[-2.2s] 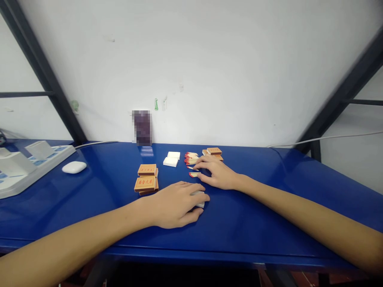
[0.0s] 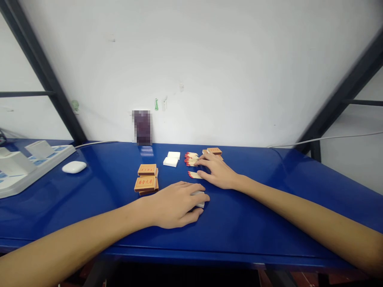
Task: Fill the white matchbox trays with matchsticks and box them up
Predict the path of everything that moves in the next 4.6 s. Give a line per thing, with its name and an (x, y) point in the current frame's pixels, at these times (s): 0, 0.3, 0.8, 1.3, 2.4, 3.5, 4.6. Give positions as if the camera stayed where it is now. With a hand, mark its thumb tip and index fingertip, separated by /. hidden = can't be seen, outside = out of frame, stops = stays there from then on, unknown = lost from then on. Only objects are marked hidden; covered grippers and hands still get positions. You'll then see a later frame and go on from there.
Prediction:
right hand: (198, 171)/(193, 168) (199, 171)/(193, 167) (198, 171)/(192, 168) (197, 172)/(191, 170) (199, 168)/(195, 171) (197, 175)/(190, 171) (196, 177)/(191, 180)

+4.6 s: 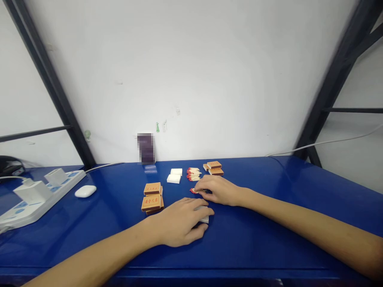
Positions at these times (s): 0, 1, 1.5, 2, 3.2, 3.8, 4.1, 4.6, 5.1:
left hand: (205, 228)/(216, 219) (203, 218)/(206, 203) (205, 220)/(200, 198) (205, 219)/(203, 199) stops

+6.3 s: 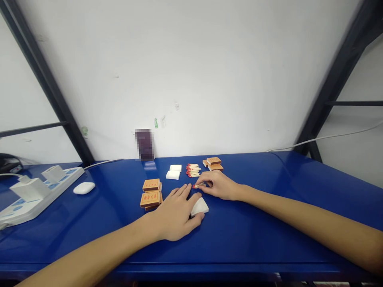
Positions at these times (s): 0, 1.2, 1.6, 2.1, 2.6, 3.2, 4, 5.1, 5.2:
small bunch of red-tipped matchsticks: (199, 186) (199, 185) (199, 185) (200, 185) (201, 186) (202, 184) (200, 205) (202, 213) (202, 213)
left hand: (204, 215)/(202, 198) (204, 215)/(202, 198) (204, 215)/(202, 196) (204, 216)/(202, 196) (209, 221)/(202, 194) (199, 215)/(191, 200) (200, 215)/(191, 203) (199, 222)/(199, 211) (200, 222)/(199, 211)
right hand: (199, 186)/(195, 187) (200, 186)/(197, 188) (201, 187)/(197, 188) (200, 186)/(198, 187) (201, 187)/(199, 187) (201, 183)/(201, 184) (202, 201)/(200, 206) (207, 190)/(202, 188) (206, 190)/(200, 186)

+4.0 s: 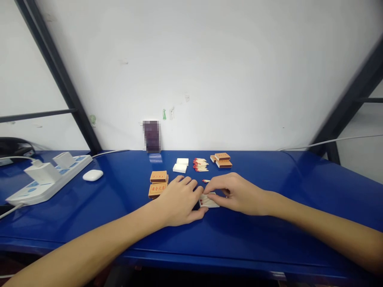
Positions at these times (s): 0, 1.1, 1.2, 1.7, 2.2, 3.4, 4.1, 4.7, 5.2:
small bunch of red-tipped matchsticks: (208, 199) (210, 207) (210, 207) (210, 207) (210, 207) (208, 201) (209, 202) (207, 202) (205, 201)
left hand: (208, 209)/(198, 196) (207, 216)/(206, 205) (207, 215)/(206, 205) (208, 215)/(207, 204) (208, 214)/(207, 203) (211, 208)/(201, 200) (209, 209)/(202, 201) (206, 206)/(204, 200) (205, 206)/(204, 197)
right hand: (211, 196)/(208, 200) (215, 185)/(209, 182) (214, 185)/(208, 180) (214, 184)/(213, 187) (215, 183)/(213, 186) (213, 200)/(211, 202) (211, 203)/(206, 202) (216, 208)/(207, 210) (217, 202)/(220, 208)

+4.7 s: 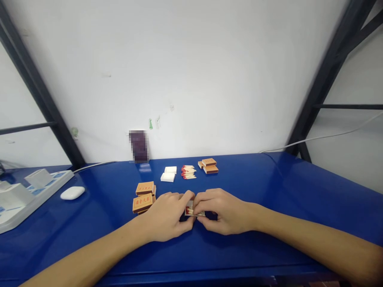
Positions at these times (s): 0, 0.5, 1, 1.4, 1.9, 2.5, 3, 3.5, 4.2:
right hand: (202, 217)/(193, 220) (203, 211)/(206, 217) (211, 213)/(203, 213) (208, 210)/(207, 213) (208, 218)/(200, 220) (203, 212)/(198, 216) (202, 211)/(198, 215) (201, 215)/(199, 221) (200, 213)/(201, 219)

